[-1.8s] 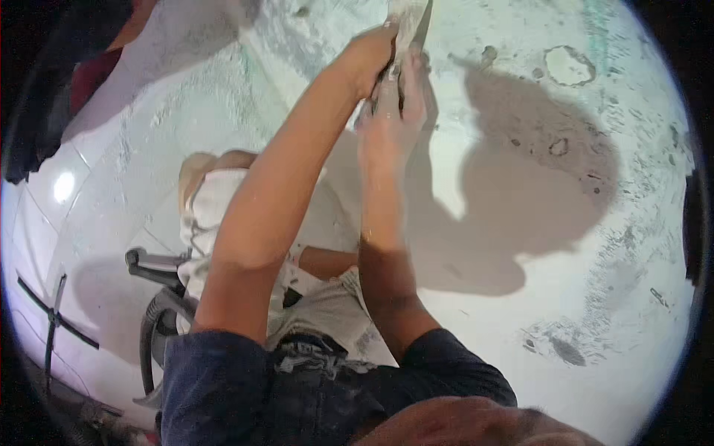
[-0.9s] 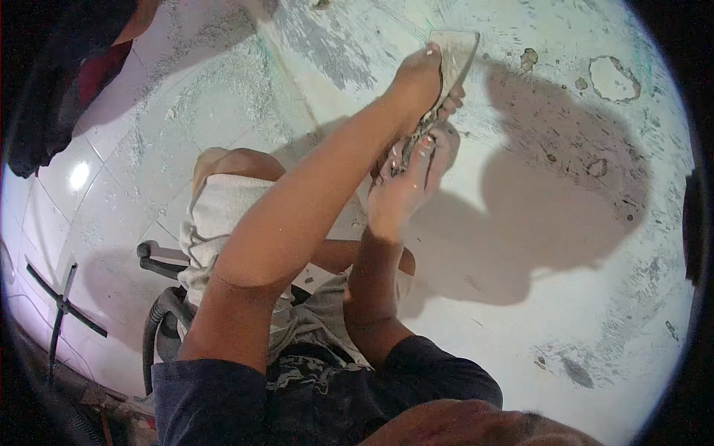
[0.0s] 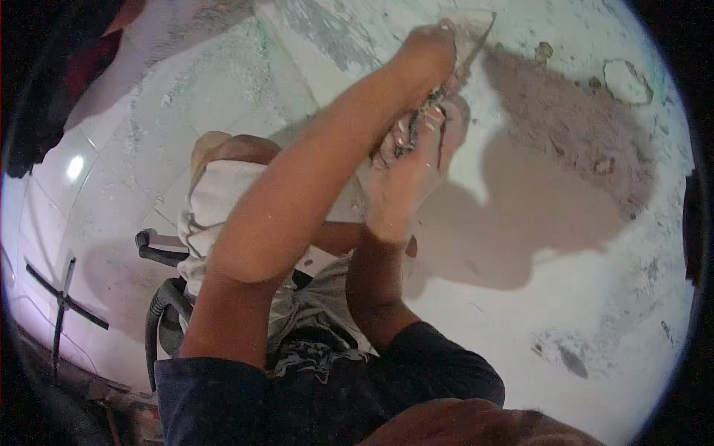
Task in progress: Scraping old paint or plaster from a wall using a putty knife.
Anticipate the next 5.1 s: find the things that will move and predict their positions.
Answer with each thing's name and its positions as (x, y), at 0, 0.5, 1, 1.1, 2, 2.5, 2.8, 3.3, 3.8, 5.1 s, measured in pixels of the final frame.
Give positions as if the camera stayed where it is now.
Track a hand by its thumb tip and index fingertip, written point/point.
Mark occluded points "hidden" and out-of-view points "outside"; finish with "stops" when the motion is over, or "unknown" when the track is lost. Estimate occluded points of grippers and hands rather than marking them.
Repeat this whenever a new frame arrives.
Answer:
putty knife with black handle: (446, 80) (444, 76) (441, 75) (436, 47) (423, 86) (415, 69) (418, 88) (417, 84) (416, 81) (421, 78)
left hand: (443, 24)/(455, 56) (446, 24)/(455, 51) (441, 5)/(451, 32) outside/(450, 25) (436, 48)/(445, 68) (428, 32)/(433, 55) (425, 42)/(432, 68) (424, 38)/(429, 67) (423, 35)/(430, 64) (429, 37)/(436, 58)
right hand: (424, 116)/(432, 110) (437, 106)/(439, 98) (428, 100)/(429, 93) (425, 89)/(427, 83) (408, 117)/(417, 108) (401, 115)/(407, 104) (401, 123)/(411, 115) (397, 122)/(402, 113) (398, 118)/(405, 110) (404, 112)/(412, 97)

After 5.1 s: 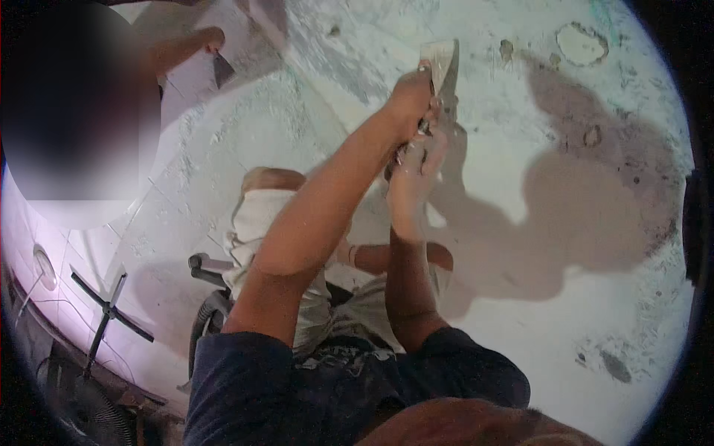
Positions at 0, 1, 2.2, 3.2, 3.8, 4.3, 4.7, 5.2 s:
putty knife with black handle: (428, 105) (426, 105) (398, 108) (362, 100) (373, 96) (376, 98) stops
left hand: (430, 67)/(439, 85) (427, 63)/(434, 88) (413, 76)/(415, 89) (365, 64)/(373, 86) (378, 67)/(386, 84) (381, 68)/(389, 84) stops
right hand: (417, 136)/(423, 122) (412, 131)/(415, 122) (385, 275)/(388, 254) (391, 346)/(395, 339) stops

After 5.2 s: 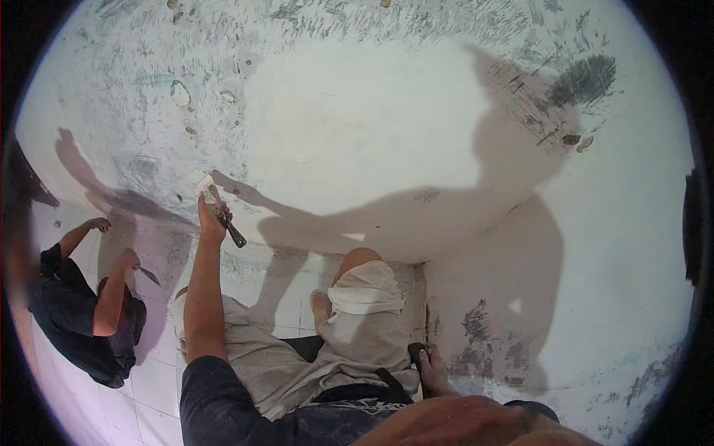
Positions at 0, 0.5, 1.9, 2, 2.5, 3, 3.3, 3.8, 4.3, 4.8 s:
putty knife with black handle: (219, 209) (216, 206) (214, 182) (214, 176) (212, 176) (206, 179) (211, 180) (213, 184) (216, 190) (211, 185)
left hand: (201, 192)/(219, 196) (199, 190)/(215, 193) (203, 169)/(215, 163) (202, 165)/(214, 159) (201, 167)/(215, 164) (194, 170)/(215, 169) (199, 174)/(220, 175) (197, 170)/(215, 172) stops
right hand: (424, 351)/(428, 346) (423, 351)/(424, 345) (226, 202)/(217, 182) (227, 197)/(218, 175) (224, 198)/(213, 176) (217, 202)/(207, 179) (222, 206)/(213, 182) (221, 200)/(223, 204) (229, 200)/(227, 212) (220, 202)/(224, 221)

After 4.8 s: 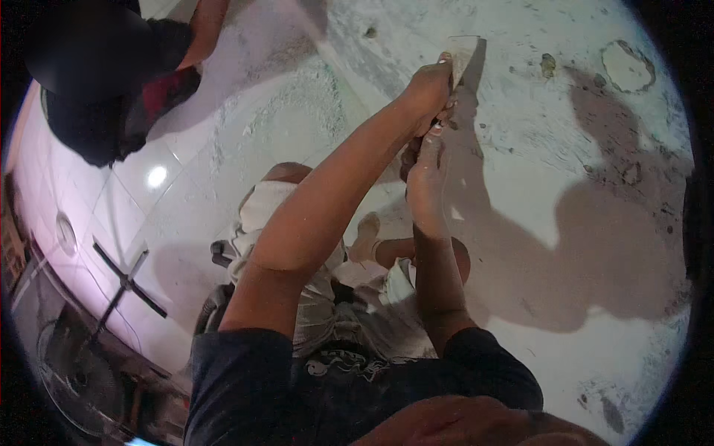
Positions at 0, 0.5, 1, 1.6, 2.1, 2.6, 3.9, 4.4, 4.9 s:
putty knife with black handle: (445, 98) (441, 95) (436, 85) (437, 100) (442, 95) (447, 100) (450, 214) (491, 207) (469, 79)
left hand: (440, 58)/(458, 88) (445, 52)/(455, 90) (437, 45)/(446, 79) (441, 51)/(453, 84) (441, 47)/(457, 79) (445, 54)/(459, 94) (466, 151)/(457, 150) (483, 142)/(462, 152) (464, 125)/(512, 143)
right hand: (436, 130)/(414, 147) (429, 123)/(409, 121) (436, 124)/(415, 126) (432, 131)/(406, 139) (436, 126)/(415, 128) (439, 133)/(417, 137) (428, 224)/(422, 227) (476, 241)/(487, 224) (481, 124)/(478, 83)

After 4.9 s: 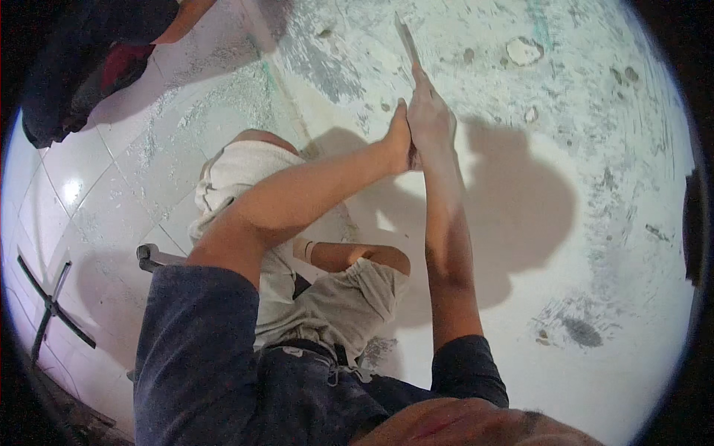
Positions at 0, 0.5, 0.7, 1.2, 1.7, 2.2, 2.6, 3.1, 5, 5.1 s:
putty knife with black handle: (417, 67) (414, 75) (405, 80) (425, 83) (429, 82) (425, 82) (426, 76) (418, 41) (413, 39) (399, 30)
left hand: (408, 101)/(442, 118) (424, 104)/(451, 121) (441, 120)/(450, 131) (448, 127)/(451, 137) (427, 116)/(443, 132) (425, 57)/(432, 74) (408, 66)/(430, 82) (411, 92)/(435, 105) (394, 123)/(394, 122) (395, 125)/(396, 123)
right hand: (423, 99)/(424, 70) (426, 95)/(429, 87) (428, 110)/(429, 108) (420, 97)/(426, 100) (420, 99)/(426, 98) (423, 110)/(431, 97) (450, 79)/(434, 81) (456, 6)/(428, 24) (431, 25)/(418, 12) (429, 18)/(419, 9)

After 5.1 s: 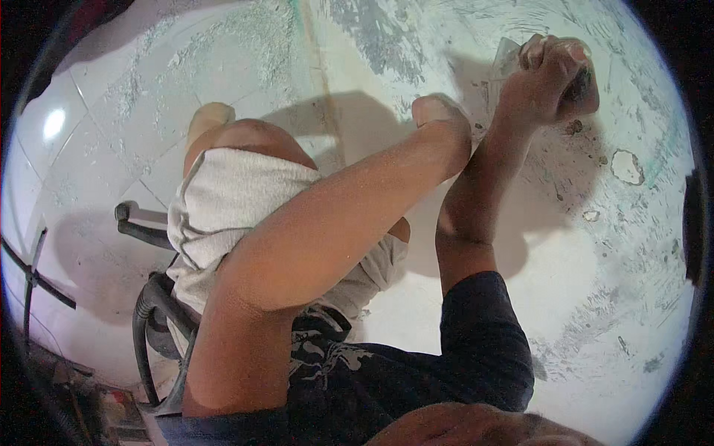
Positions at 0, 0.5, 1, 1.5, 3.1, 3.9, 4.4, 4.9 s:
putty knife with black handle: (533, 69) (537, 97) (530, 92) (541, 92) (518, 82) (534, 93) (532, 84) (528, 71)
left hand: (447, 142)/(446, 134) (444, 142)/(447, 131) (443, 144)/(443, 136) (437, 133)/(437, 128) (410, 78)/(409, 75) (442, 113)/(446, 107) (448, 127)/(445, 121) (458, 134)/(450, 131)
right hand: (582, 90)/(575, 67) (557, 61)/(549, 55) (590, 118)/(573, 101) (569, 77)/(551, 48) (524, 28)/(524, 28) (549, 50)/(542, 56) (563, 75)/(559, 82) (531, 59)/(533, 49)

